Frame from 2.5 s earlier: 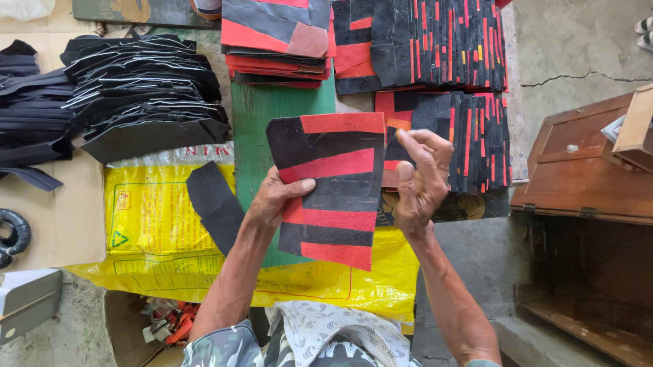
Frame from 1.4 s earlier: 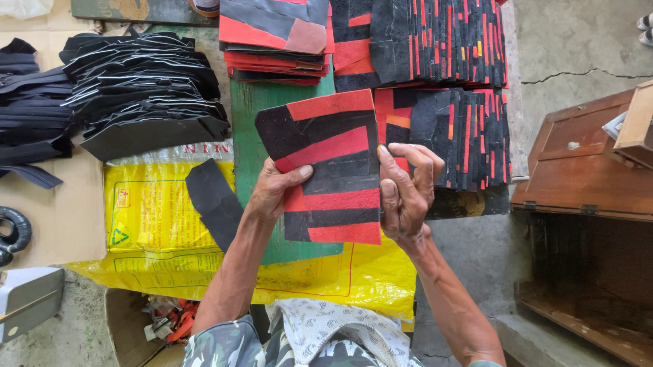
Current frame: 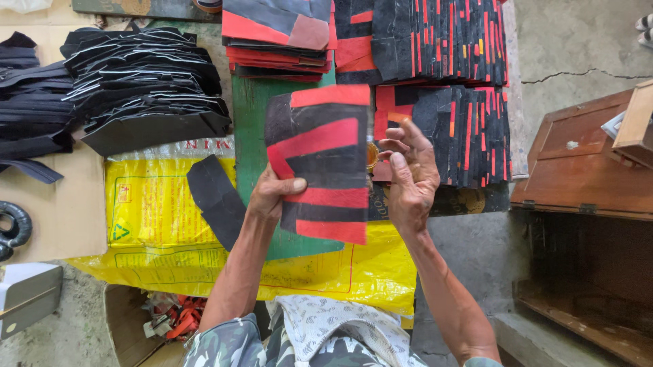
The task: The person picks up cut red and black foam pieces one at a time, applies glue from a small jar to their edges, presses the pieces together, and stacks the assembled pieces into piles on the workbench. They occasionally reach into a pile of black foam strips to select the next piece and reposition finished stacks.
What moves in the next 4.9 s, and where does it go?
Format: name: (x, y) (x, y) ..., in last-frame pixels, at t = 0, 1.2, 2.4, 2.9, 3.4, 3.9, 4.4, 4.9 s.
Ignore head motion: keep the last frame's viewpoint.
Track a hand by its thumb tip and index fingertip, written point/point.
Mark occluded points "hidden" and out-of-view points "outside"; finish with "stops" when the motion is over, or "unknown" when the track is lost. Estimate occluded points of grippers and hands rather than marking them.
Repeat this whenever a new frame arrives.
red and black striped patchwork panel: (321, 163) (328, 161) (309, 123) (305, 116) (301, 107) (297, 104) (300, 109) (319, 131)
left hand: (302, 184)/(303, 142) (313, 180)/(314, 150) (307, 160)/(304, 130) (304, 153)/(302, 123) (301, 146)/(297, 117) (297, 144)/(292, 112) (299, 147)/(297, 116) (311, 166)/(313, 135)
right hand: (394, 156)/(406, 124) (389, 159)/(390, 127) (387, 179)/(381, 148) (379, 184)/(380, 159) (407, 195)/(385, 155) (403, 196)/(379, 159) (403, 201)/(379, 165) (393, 179)/(378, 141)

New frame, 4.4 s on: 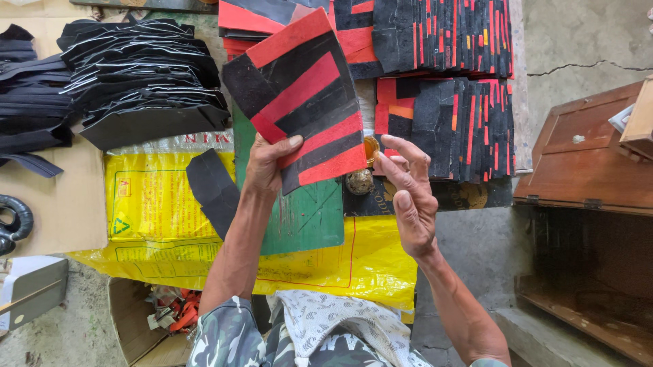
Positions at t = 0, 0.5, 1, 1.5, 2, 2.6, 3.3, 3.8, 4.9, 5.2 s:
red and black striped patchwork panel: (299, 102) (319, 125) (333, 146) (346, 168) (342, 147) (338, 110) outside outside outside outside
left hand: (299, 141)/(296, 110) (310, 160)/(313, 129) (317, 173)/(331, 136) (328, 181)/(349, 145) (328, 165)/(338, 131) (335, 129)/(331, 106) outside outside outside (245, 75)/(247, 62)
right hand: (402, 196)/(379, 159) (392, 174)/(378, 135) (408, 151)/(400, 115) (429, 131)/(427, 92) (411, 159)/(408, 116) (453, 161)/(438, 147) (449, 158)/(463, 140) (442, 166)/(461, 146) (436, 152)/(453, 136) (390, 166)/(380, 153)

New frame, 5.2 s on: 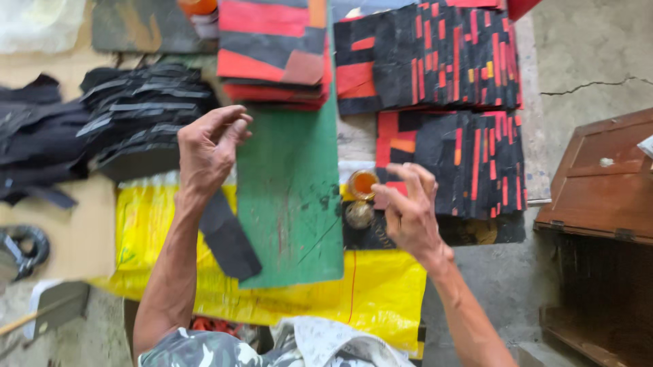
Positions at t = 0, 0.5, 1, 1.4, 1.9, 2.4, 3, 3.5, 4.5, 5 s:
black foam piece with cut corners: (229, 236) (225, 234) (230, 228) (293, 215) (312, 206) (321, 194) (316, 178) (377, 168) (362, 200) (363, 191)
left hand: (244, 116)/(246, 103) (228, 211)/(196, 186) (234, 203)/(201, 180) (305, 201)/(299, 178) (319, 201)/(318, 173) (326, 187)/(328, 160) (311, 176)/(321, 150) (341, 166)/(365, 154) (372, 194)/(377, 149) (372, 184)/(377, 138)
right hand: (391, 201)/(379, 188) (390, 194)/(374, 187) (391, 193)/(371, 182) (383, 194)/(366, 182) (381, 198)/(369, 190) (379, 199)/(369, 190) (391, 186)/(395, 152) (395, 186)/(490, 128) (399, 164)/(408, 138) (396, 170)/(403, 145)

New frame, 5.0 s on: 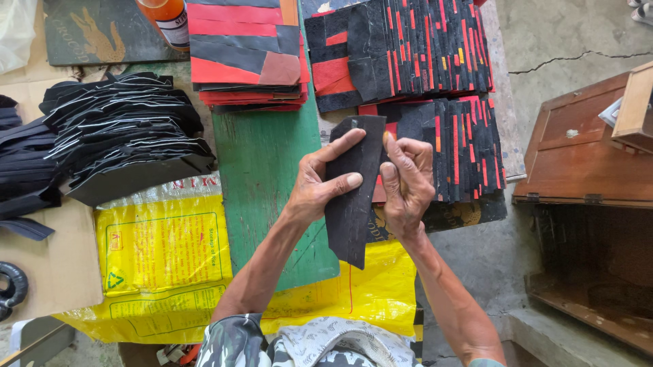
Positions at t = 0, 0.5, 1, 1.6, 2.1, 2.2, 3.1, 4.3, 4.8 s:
black foam piece with cut corners: (353, 189) (348, 170) (349, 175) (342, 165) (336, 149) (335, 149) (346, 121) (333, 109) (350, 113)
left hand: (360, 180)/(360, 134) (356, 162)/(350, 115) (356, 167)/(353, 119) (351, 152)/(342, 104) (343, 138)/(332, 123) (339, 144)/(334, 125) (353, 168)/(351, 122) (353, 155)/(340, 105) (359, 160)/(353, 111)
right hand: (383, 164)/(387, 139) (373, 177)/(376, 154) (383, 167)/(381, 126) (371, 191)/(367, 159) (364, 191)/(359, 180) (363, 195)/(356, 188) (378, 170)/(386, 138) (375, 189)/(360, 177) (385, 171)/(372, 153)

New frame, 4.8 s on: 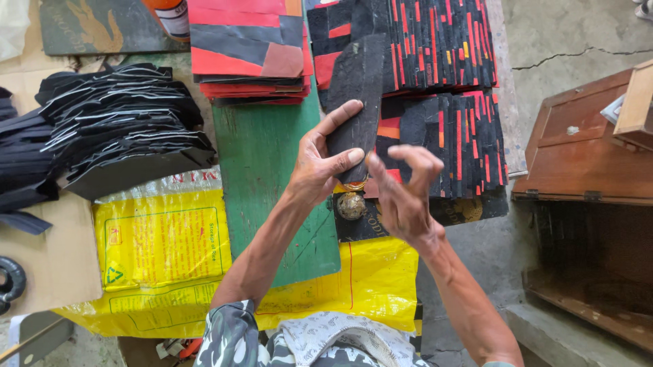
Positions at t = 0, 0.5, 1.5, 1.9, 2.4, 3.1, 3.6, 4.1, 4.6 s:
black foam piece with cut corners: (354, 107) (387, 114) outside outside hidden hidden outside stops
stack of red and black patchwork panels: (250, 49) (250, 49) (250, 49) (250, 49) (250, 49) (250, 49) (250, 49) (259, 43) (265, 41)
patchwork panel with orange and brown patches: (246, 34) (246, 34) (246, 34) (246, 34) (246, 34) (246, 34) (246, 34) (257, 23) (264, 24)
left hand: (362, 155)/(357, 105) (378, 156)/(391, 110) outside outside unknown
right hand: (388, 167)/(375, 148) (427, 127)/(427, 93) (473, 165)/(537, 148) (446, 172)/(493, 152) (440, 173)/(483, 149) (348, 204)/(361, 145) (351, 141)/(384, 90) (318, 34)/(335, 29) (299, 46)/(340, 29)

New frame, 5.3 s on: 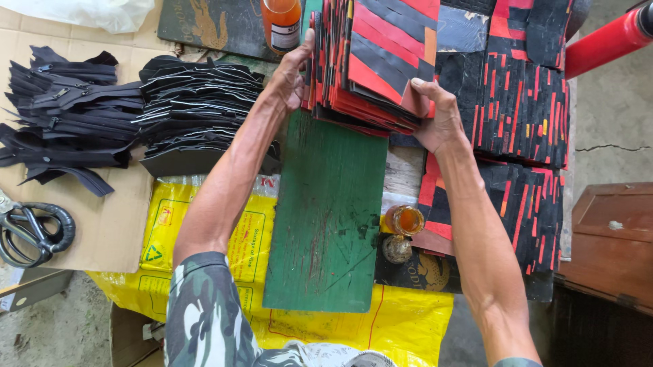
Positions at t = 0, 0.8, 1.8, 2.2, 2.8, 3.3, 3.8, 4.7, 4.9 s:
stack of red and black patchwork panels: (372, 63) (370, 129) (217, 231) (217, 225) (204, 245) stops
patchwork panel with orange and brown patches: (394, 49) (383, 121) (221, 220) (221, 211) (207, 228) (205, 229) (185, 213) (362, 230) (335, 221)
left hand: (312, 33)/(333, 46) (284, 95)/(301, 106) (171, 219)/(197, 209) (176, 215)/(179, 224) (274, 238)/(252, 218) (262, 232)/(247, 210) (225, 233)/(222, 204) (338, 241)/(333, 209) (325, 231)/(317, 197)
right hand: (421, 82)/(414, 81) (420, 168)/(448, 113) (243, 285)/(292, 228) (247, 272)/(295, 221) (340, 299)/(371, 245) (362, 291)/(388, 245) (378, 286)/(400, 245) (418, 235)/(465, 199) (439, 233)/(428, 208)

